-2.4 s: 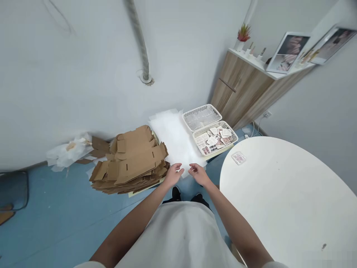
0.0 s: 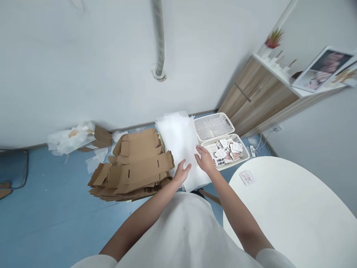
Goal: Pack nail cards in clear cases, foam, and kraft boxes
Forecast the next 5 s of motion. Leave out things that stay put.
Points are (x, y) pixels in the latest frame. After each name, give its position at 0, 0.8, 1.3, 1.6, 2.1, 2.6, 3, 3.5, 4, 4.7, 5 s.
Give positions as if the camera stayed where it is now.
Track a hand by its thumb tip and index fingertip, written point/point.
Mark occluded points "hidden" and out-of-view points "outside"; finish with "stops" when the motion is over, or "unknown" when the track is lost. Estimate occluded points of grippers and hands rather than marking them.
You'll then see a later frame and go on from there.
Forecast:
clear case with nail card: (247, 177) (247, 177) (247, 177) (247, 177) (247, 177) (247, 177) (247, 177) (247, 177) (251, 194) (260, 264) (257, 258)
white foam sheet: (187, 151) (233, 191) (264, 237) (260, 240) stops
left hand: (190, 164)/(186, 160) (215, 200)/(212, 186) (239, 223)/(241, 211) (245, 229)/(247, 219) (247, 237)/(251, 235) (246, 238)/(252, 236) (246, 216)/(250, 208) (239, 180)/(241, 170) (246, 190)/(246, 186) (257, 263)/(256, 253) (248, 261)/(253, 250)
right hand: (197, 155)/(194, 147) (256, 235)/(258, 224) outside outside outside outside (267, 262)/(277, 253) (243, 190)/(251, 186) (245, 203)/(253, 200) outside outside

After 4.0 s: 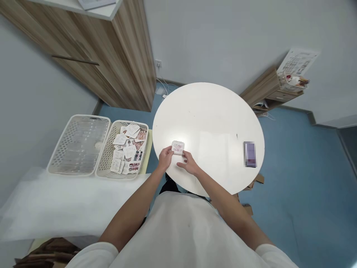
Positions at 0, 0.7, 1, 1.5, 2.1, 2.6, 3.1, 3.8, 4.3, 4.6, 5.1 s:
clear case with nail card: (178, 147) (215, 173) (212, 172) (211, 173) (211, 173) (215, 171) hidden hidden hidden hidden hidden
white foam sheet: (212, 158) (212, 158) (212, 158) (208, 160) (210, 157) (211, 155) (208, 163) (209, 166) (209, 166) (209, 168) (207, 164)
left hand: (172, 152)/(172, 147) (212, 178)/(209, 172) (210, 182)/(208, 172) (206, 186)/(210, 175) (208, 180)/(212, 174) (213, 174)/(212, 170) unknown
right hand: (178, 163)/(182, 150) (219, 192)/(219, 176) (217, 190)/(216, 176) (213, 182)/(212, 173) (214, 182)/(213, 174) (223, 176)/(219, 170) (221, 174)/(218, 171) (221, 173)/(218, 168) (213, 185)/(213, 173) (215, 189)/(214, 176) (219, 171)/(216, 170)

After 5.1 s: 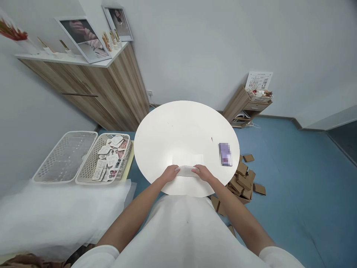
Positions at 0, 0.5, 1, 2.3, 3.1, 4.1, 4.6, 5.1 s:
white foam sheet: (187, 167) (185, 167) (187, 166) (186, 171) (180, 174) (182, 173) stops
left hand: (180, 169)/(179, 172) (174, 170)/(173, 175) (186, 176)/(187, 167) (188, 191)/(194, 180) (176, 179)/(170, 173) (184, 184)/(183, 183) (181, 185)/(180, 178) (184, 184)/(182, 173)
right hand: (193, 169)/(192, 170) (192, 166)/(194, 168) (196, 166)/(202, 160) (193, 173)/(192, 173) (186, 181)/(186, 171) (186, 178)/(187, 169) (186, 180)/(187, 168) (185, 188)/(182, 176)

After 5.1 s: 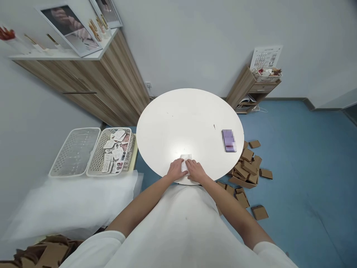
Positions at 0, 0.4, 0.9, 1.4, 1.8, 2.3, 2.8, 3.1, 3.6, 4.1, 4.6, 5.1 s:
white foam sheet: (186, 162) (186, 166) (185, 160) (184, 158) (183, 159) (165, 155) (147, 141) stops
left hand: (187, 172)/(185, 162) (184, 167)/(186, 167) (183, 164)/(183, 163) (182, 160)/(177, 157) (180, 164)/(177, 164) (162, 159)/(160, 158) (142, 147)/(141, 144) (141, 147)/(141, 144) (142, 160)/(142, 158) (144, 189)/(146, 187) (108, 245)/(106, 233) outside
right hand: (189, 176)/(185, 164) (188, 175)/(187, 169) (187, 162)/(188, 162) (190, 168)/(188, 160) (189, 168)/(187, 160) (170, 161)/(169, 154) (148, 152)/(149, 145) (148, 151)/(149, 144) (158, 160)/(157, 152) (155, 184)/(153, 183) (96, 227)/(98, 220) (51, 261)/(52, 255)

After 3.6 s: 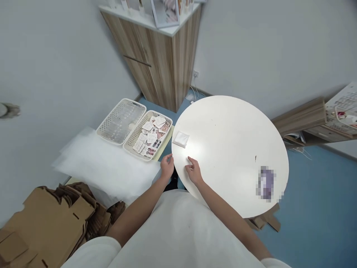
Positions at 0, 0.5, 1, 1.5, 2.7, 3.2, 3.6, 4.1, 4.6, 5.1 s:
kraft cardboard box blank: (42, 227) (42, 227) (42, 227) (65, 224) (65, 222) (129, 192) (188, 174) (218, 175) (219, 171) (218, 169)
left hand: (173, 158)/(173, 155) (167, 191)/(168, 187) (129, 236)/(129, 220) outside outside (71, 260)/(64, 241) (158, 206)/(158, 192) (198, 185)/(199, 176) (198, 173)/(199, 167) (200, 193)/(207, 179)
right hand: (188, 167)/(189, 157) (179, 192)/(176, 188) (125, 214)/(126, 204) (83, 216)/(84, 211) (69, 240)/(62, 218) (141, 212)/(139, 196) (207, 215)/(214, 184) (246, 201)/(244, 191) (240, 194)/(240, 189) (243, 198)/(251, 195)

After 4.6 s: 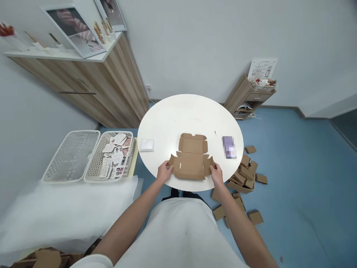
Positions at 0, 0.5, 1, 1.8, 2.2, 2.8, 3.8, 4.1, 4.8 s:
kraft cardboard box blank: (191, 158) (189, 156) (190, 152) (193, 142) (190, 153) (187, 161) (185, 165) stops
left hand: (172, 167)/(171, 162) (180, 184)/(181, 168) (179, 174)/(186, 169) (189, 166)/(186, 148) (186, 173)/(186, 156) (174, 174)/(165, 159) (175, 172)/(172, 167) (173, 173)/(172, 169) (172, 174)/(171, 170)
right hand: (210, 166)/(211, 162) (214, 168)/(220, 162) (207, 147)/(209, 144) (204, 144)/(201, 144) (202, 155)/(202, 149) (194, 180)/(192, 157) (188, 187)/(189, 160) (188, 189)/(190, 161) (190, 187)/(191, 161)

